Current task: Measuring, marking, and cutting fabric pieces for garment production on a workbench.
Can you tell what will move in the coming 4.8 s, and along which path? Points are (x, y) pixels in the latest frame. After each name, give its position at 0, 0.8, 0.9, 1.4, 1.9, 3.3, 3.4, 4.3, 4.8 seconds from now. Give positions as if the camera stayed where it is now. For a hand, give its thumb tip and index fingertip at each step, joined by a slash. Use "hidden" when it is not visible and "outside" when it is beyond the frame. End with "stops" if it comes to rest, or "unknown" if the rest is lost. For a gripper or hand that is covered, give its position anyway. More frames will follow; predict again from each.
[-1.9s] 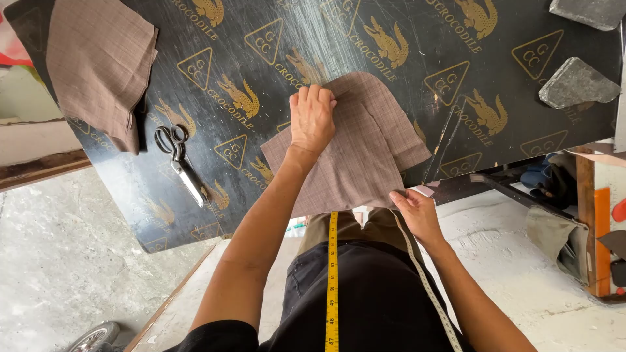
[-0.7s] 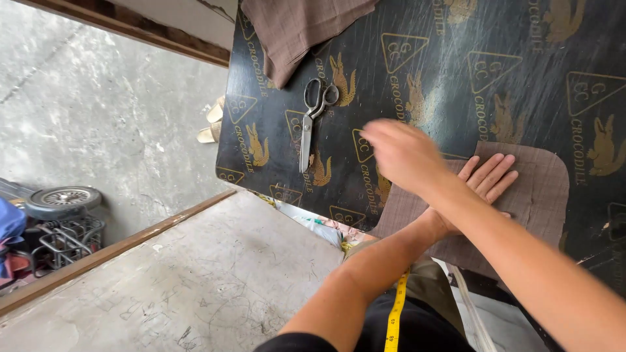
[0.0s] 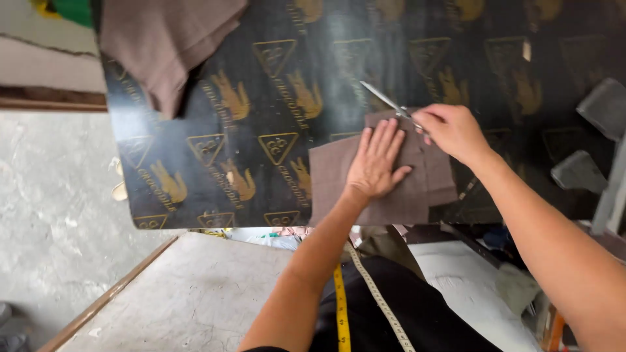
metal tailor's scissors: (400, 110) (458, 247) (458, 251) (430, 234) (428, 235) (427, 201) (427, 200) (426, 183) (422, 172)
right hand: (416, 118)/(413, 120) (485, 268)/(459, 278) (488, 271)/(464, 282) (431, 261)/(444, 266) (424, 258)/(443, 269) (421, 223)/(444, 236) (421, 222)/(446, 232) (415, 207)/(434, 217) (412, 196)/(430, 207)

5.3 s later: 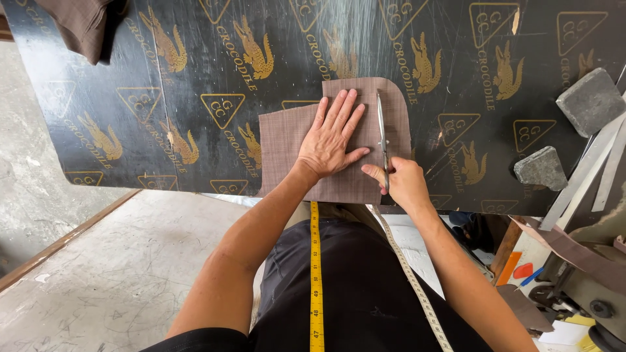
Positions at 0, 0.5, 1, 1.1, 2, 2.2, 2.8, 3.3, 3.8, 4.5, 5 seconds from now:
metal tailor's scissors: (383, 143) (394, 138) (422, 100) (420, 93) (410, 90) (401, 93) (396, 93) (386, 93) (435, 57) (435, 63) (435, 68)
brown fabric trouser panel: (321, 152) (321, 152) (321, 152) (321, 152) (321, 152) (321, 152) (321, 152) (321, 152) (337, 150) (266, 214) (224, 64)
left hand: (371, 151)/(365, 103) (369, 147)/(364, 110) (371, 145)/(365, 116) (370, 143)/(364, 117) (368, 140)/(363, 116) (368, 139)/(364, 116) (369, 140)/(364, 118) (368, 137)/(366, 116) (340, 132)/(319, 98) (189, 334)/(212, 309) (84, 119)/(172, 91)
right hand: (363, 167)/(380, 180) (383, 165)/(403, 179) (441, 128)/(468, 102) (441, 122)/(467, 89) (430, 119)/(458, 86) (420, 129)/(446, 89) (415, 127)/(440, 88) (404, 121)/(432, 100) (452, 100)/(456, 78) (238, 159)/(254, 149) unknown

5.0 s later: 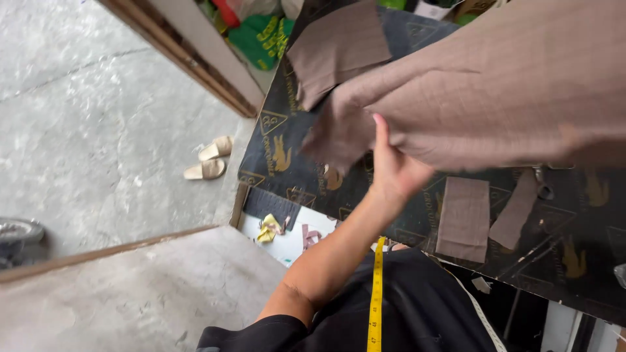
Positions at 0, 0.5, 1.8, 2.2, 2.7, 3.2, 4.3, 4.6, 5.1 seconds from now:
metal tailor's scissors: (540, 179) (540, 179) (540, 179) (540, 179) (540, 179) (540, 179) (506, 242) (444, 269) (436, 261)
brown fabric trouser panel: (469, 98) (470, 115) (357, 164) (373, 162) (374, 153) (394, 56) (387, 102) stops
small brown fabric pocket piece: (464, 218) (464, 218) (464, 218) (464, 218) (464, 218) (464, 218) (431, 182) (428, 187) (428, 192)
left hand: (379, 107)/(429, 106) (268, 85)/(267, 94) (305, 156)/(287, 140) (351, 150)/(346, 148) (373, 145)/(377, 142) (423, 117)/(427, 109) (431, 204)/(441, 186) (433, 201)/(432, 176) (430, 207)/(433, 181)

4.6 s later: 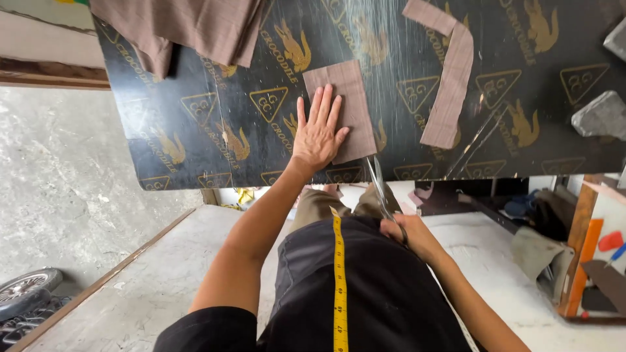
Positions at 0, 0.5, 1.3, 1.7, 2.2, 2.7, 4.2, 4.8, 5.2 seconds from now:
metal tailor's scissors: (382, 198) (378, 187) (378, 180) (376, 173) (374, 165) (378, 167) (400, 181) (491, 139) (538, 73)
small brown fabric pocket piece: (340, 110) (341, 117) (343, 124) (346, 132) (349, 141) (351, 141) (324, 112) outside outside
left hand: (349, 128)/(339, 96) (349, 134)/(342, 101) (350, 141)/(344, 109) (350, 150)/(346, 117) (354, 160)/(349, 128) (346, 170)/(352, 138) (307, 98)/(310, 89) (346, 58)/(347, 32) (453, 127)/(453, 122)
right hand: (378, 222)/(389, 236) (367, 213)/(378, 217) (367, 205)/(372, 213) (362, 197)/(370, 206) (353, 184)/(371, 201) (358, 186)/(375, 203) (382, 200)/(400, 220) (466, 149)/(470, 173) (511, 124)/(527, 111)

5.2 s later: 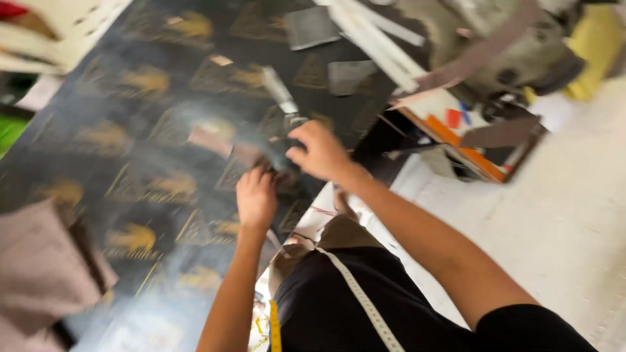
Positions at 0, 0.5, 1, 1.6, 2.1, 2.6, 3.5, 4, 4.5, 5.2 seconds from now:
metal tailor's scissors: (287, 106) (318, 80) stops
L-shaped brown fabric strip: (245, 154) (271, 174) (334, 192) hidden hidden hidden hidden hidden hidden hidden
dark brown fabric cutout: (501, 132) (498, 136) (499, 133) (326, 185) (120, 248) hidden hidden hidden hidden hidden
large brown fabric remnant: hidden hidden hidden hidden hidden hidden outside outside outside (185, 109)
left hand: (276, 182)/(274, 179) (297, 188)/(293, 189) (354, 207)/(353, 199) (296, 175)/(290, 169) (6, 295)/outside (5, 287)/outside (216, 98)/(203, 87) outside outside (79, 251)/(53, 254)
right hand: (296, 153)/(295, 137) (503, 143)/(517, 139) (523, 130)/(524, 132) (321, 185)/(302, 157) (86, 258)/(66, 236) (77, 261)/(85, 235) (285, 114)/(276, 83) (324, 74)/(312, 54) (344, 11)/(322, 5) (240, 86)/(251, 91)

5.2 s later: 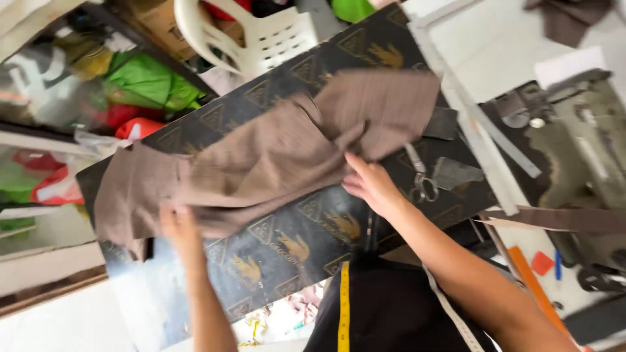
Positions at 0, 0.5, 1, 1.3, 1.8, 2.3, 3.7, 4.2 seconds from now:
large brown fabric remnant: (303, 152) (295, 152) (392, 66) (398, 65) stops
small brown fabric remnant: (572, 18) (572, 18) (554, 15) (544, 21) (385, 120) (298, 238) (362, 233) (357, 197)
left hand: (184, 211)/(170, 205) (277, 172)/(261, 170) (373, 90)/(350, 87) (348, 125)/(338, 121) (356, 147)/(346, 131) (232, 240)/(230, 240) (297, 233)/(305, 219) (242, 201)/(244, 196)
right hand: (352, 155)/(358, 157) (462, 156)/(460, 138) (569, 6)/outside outside (399, 87)/(382, 79) (324, 238)/(326, 226) (355, 266)/(345, 240) (382, 236)/(381, 231)

